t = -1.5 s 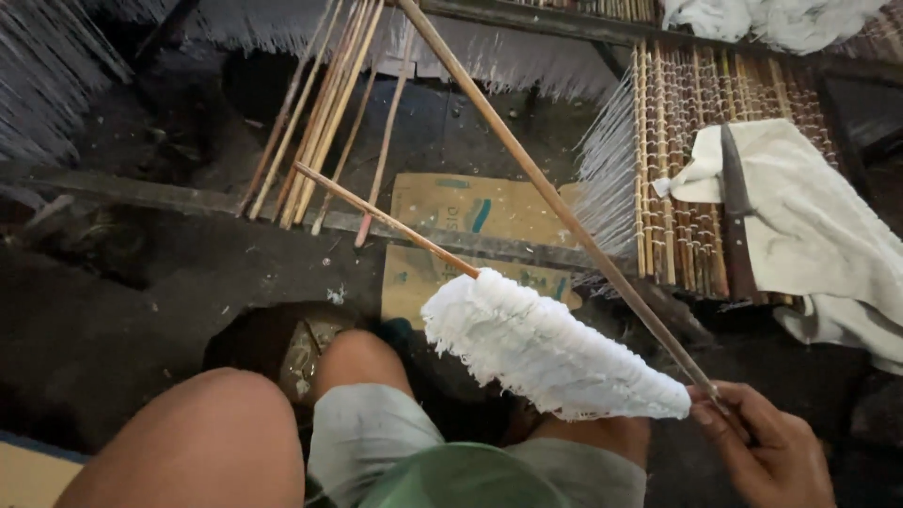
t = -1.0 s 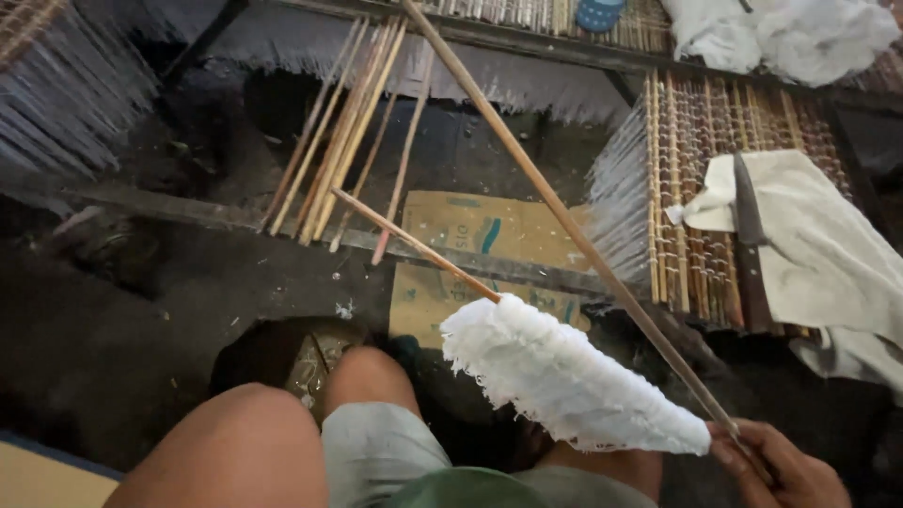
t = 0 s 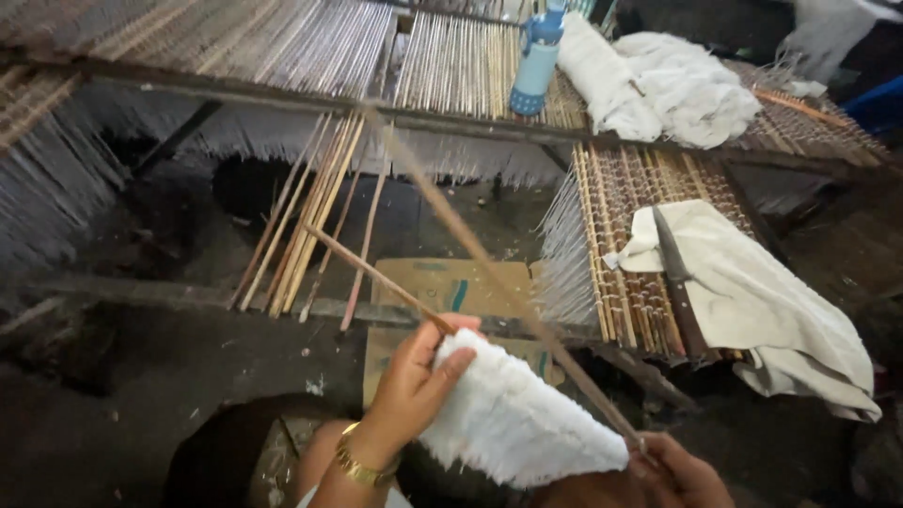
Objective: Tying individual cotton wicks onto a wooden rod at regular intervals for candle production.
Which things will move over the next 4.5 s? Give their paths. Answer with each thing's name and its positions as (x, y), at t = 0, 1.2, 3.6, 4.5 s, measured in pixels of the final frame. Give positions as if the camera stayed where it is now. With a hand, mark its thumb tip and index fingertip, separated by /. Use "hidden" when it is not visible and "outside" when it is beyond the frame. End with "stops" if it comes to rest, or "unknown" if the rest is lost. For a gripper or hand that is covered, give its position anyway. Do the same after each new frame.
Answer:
long wooden rod: (511, 294) (486, 305) (498, 319) (451, 196)
thin stick loaded with white wicks: (501, 395) (484, 413) (490, 453) (406, 253)
small bunch of white cotton wicks: hidden (350, 320) (488, 359) (445, 200)
left hand: (470, 352)/(478, 325) (308, 282)/(287, 275) (472, 334)/(479, 318) (434, 437)/(435, 445)
right hand: (633, 462)/(622, 451) (610, 449)/(596, 434) (621, 438)/(613, 441) (434, 268)/(430, 260)

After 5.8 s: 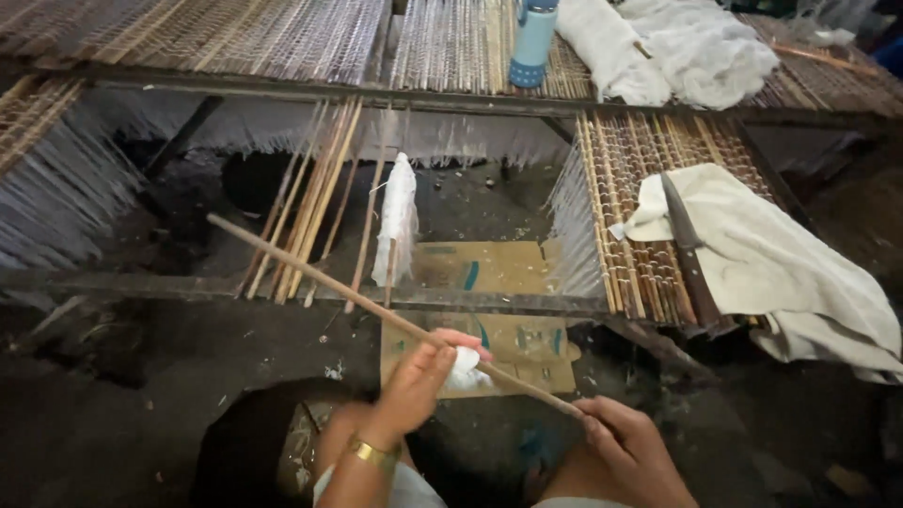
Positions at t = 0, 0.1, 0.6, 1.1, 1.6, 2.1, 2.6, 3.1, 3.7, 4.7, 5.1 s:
long wooden rod: (416, 332) (415, 339) (378, 353) (370, 331) (384, 342) (429, 327) (593, 374) (433, 301) (423, 289) (454, 290) (429, 286)
small bunch of white cotton wicks: (464, 367) (466, 371) (450, 397) (429, 388) (452, 379) (447, 346) (545, 367) (525, 346) (529, 350) (544, 358) (535, 348)
left hand: (453, 347)/(479, 346) (459, 357)/(485, 353) (466, 383)/(476, 376) (449, 359)/(458, 372) (468, 368)/(466, 367) (395, 326)/(410, 288) (479, 338)/(507, 341) (523, 347)/(525, 318) (525, 333)/(526, 327) (500, 311)/(497, 288) (529, 342)/(502, 352)
right hand: (583, 414)/(560, 416) (593, 411)/(572, 413) (583, 412)/(555, 404) (562, 405)/(552, 389) (591, 389)/(596, 385) (651, 391)/(652, 381) (525, 368)/(523, 355) (541, 312)/(530, 310) (564, 324)/(544, 314) (547, 329)/(553, 323) (562, 312)/(552, 318)

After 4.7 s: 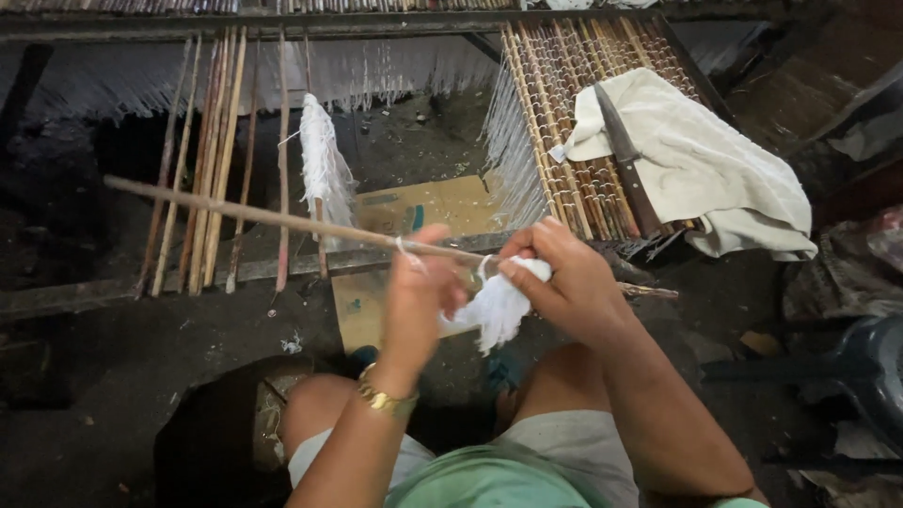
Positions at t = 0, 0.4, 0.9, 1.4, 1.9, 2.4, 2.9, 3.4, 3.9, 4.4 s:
long wooden rod: (395, 243) (364, 245) (385, 234) (376, 233) (387, 225) (386, 234) (426, 238) (427, 229) (463, 235) (505, 221)
small bunch of white cotton wicks: (504, 299) (492, 290) (500, 298) (504, 292) (501, 291) (497, 301) (507, 291) (507, 302) (499, 311) (552, 287)
left hand: (450, 257)/(443, 231) (485, 284)/(459, 298) (480, 277)/(481, 265) (487, 279)/(489, 274) (478, 276)/(482, 269) (449, 260)/(461, 264) (440, 262)/(443, 263) (403, 238)/(394, 237) (297, 238)/(313, 234) (316, 237)/(325, 232)
right hand: (502, 268)/(508, 260) (516, 249)/(507, 257) (495, 275)/(506, 256) (511, 258)/(512, 257) (514, 256)/(517, 254) (489, 280)/(513, 262) (519, 258)/(537, 249) (521, 255)/(540, 248) (528, 257)/(542, 246) (575, 244)/(593, 229)

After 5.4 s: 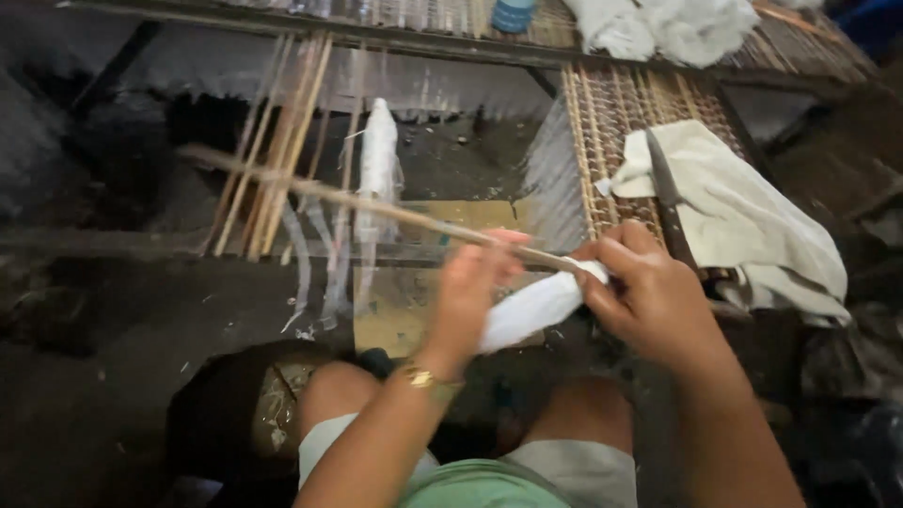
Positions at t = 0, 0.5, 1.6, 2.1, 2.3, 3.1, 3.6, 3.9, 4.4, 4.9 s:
long wooden rod: (459, 233) (390, 207) (372, 191) (371, 196) (374, 188) (361, 201) (375, 192) (451, 210) (484, 125) (388, 212)
small bunch of white cotton wicks: (539, 306) (548, 302) (540, 307) (537, 294) (542, 297) (541, 306) (529, 305) (551, 291) (608, 277) (533, 302)
left hand: (498, 240)/(523, 239) (542, 280)/(545, 267) (485, 249)/(485, 264) (518, 266)/(517, 273) (518, 268)/(520, 249) (489, 259)/(474, 251) (396, 223)/(418, 232) (356, 215)/(362, 200) (370, 295)/(392, 293) (476, 234)/(500, 233)
right hand: (580, 276)/(577, 260) (589, 253)/(568, 248) (554, 270)/(573, 260) (559, 268)/(571, 267) (562, 263)/(602, 284) (589, 279)/(602, 291) (557, 264)/(563, 249) (584, 259)/(590, 249) (661, 190)/(675, 177) (580, 276)/(575, 257)

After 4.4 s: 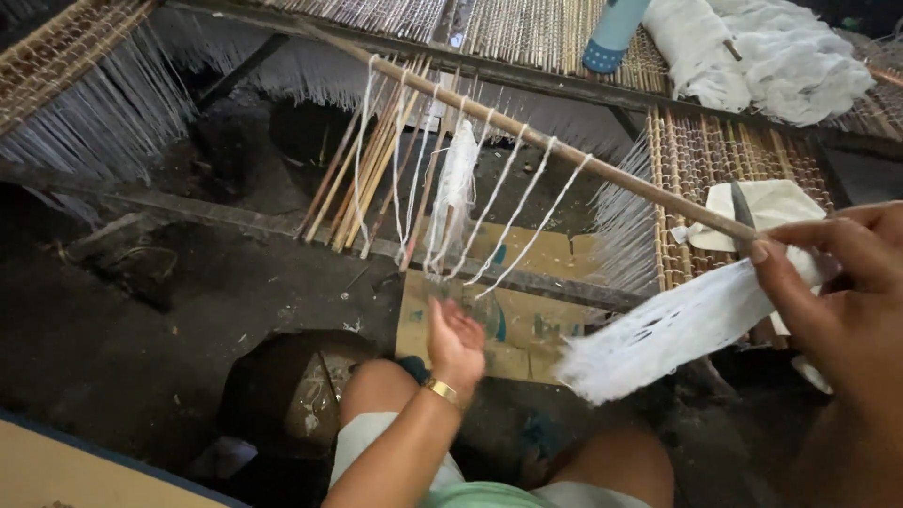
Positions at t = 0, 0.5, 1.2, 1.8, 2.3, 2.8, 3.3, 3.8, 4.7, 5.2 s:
long wooden rod: (578, 158) (476, 225) (449, 227) (447, 200) (458, 213) (456, 199) (457, 195) (458, 191) (452, 189) (489, 183)
small bunch of white cotton wicks: (684, 322) (603, 332) (610, 346) (608, 343) (610, 335) (618, 331) (618, 327) (609, 330) (608, 331) (626, 311)
left hand: (432, 301)/(453, 304) (557, 257)/(579, 260) (615, 311)/(611, 313) (557, 271)/(579, 291) (601, 295)/(599, 283) (617, 318)/(609, 310) (609, 302)/(614, 302) (575, 275)/(584, 279) (512, 245)/(524, 273) (471, 258)/(491, 299)
right hand: (755, 243)/(772, 232) (656, 315)/(653, 295) (661, 312)/(646, 300) (641, 307)/(648, 297) (643, 303)/(643, 305) (640, 301)/(644, 306) (626, 295)/(640, 290) (631, 296)/(644, 291) (639, 295)/(651, 295) (676, 279)/(693, 270)

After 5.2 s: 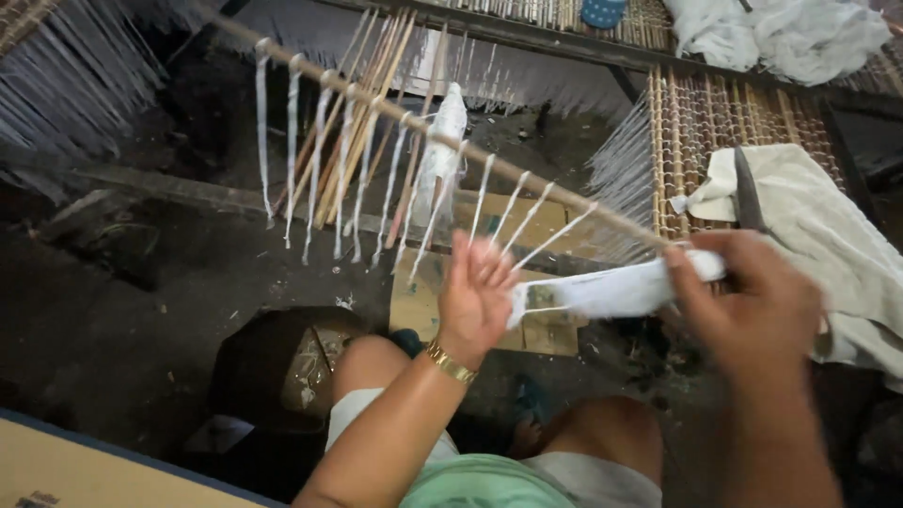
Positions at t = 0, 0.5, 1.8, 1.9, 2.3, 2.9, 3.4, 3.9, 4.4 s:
long wooden rod: (473, 152) (483, 157) (418, 168) (420, 169) (421, 173) (396, 179) (371, 199) (379, 173) (384, 183)
small bunch of white cotton wicks: (618, 289) (644, 296) (585, 299) (590, 298) (588, 308) (583, 320) (539, 319) (561, 355) (579, 379)
left hand: (455, 235)/(477, 278) (517, 240)/(539, 197) (548, 246)/(567, 256) (560, 249)/(575, 264) (554, 248)/(573, 266) (556, 256)/(571, 247) (487, 252)/(505, 248) (515, 273)/(537, 274) (493, 270)/(516, 270)
right hand: (672, 255)/(690, 245) (693, 259)/(713, 254) (622, 267)/(635, 274) (620, 269)/(633, 275) (615, 268)/(631, 282) (600, 285)/(594, 255) (575, 305)/(575, 279) (665, 400)/(615, 386) (617, 386)/(595, 347)

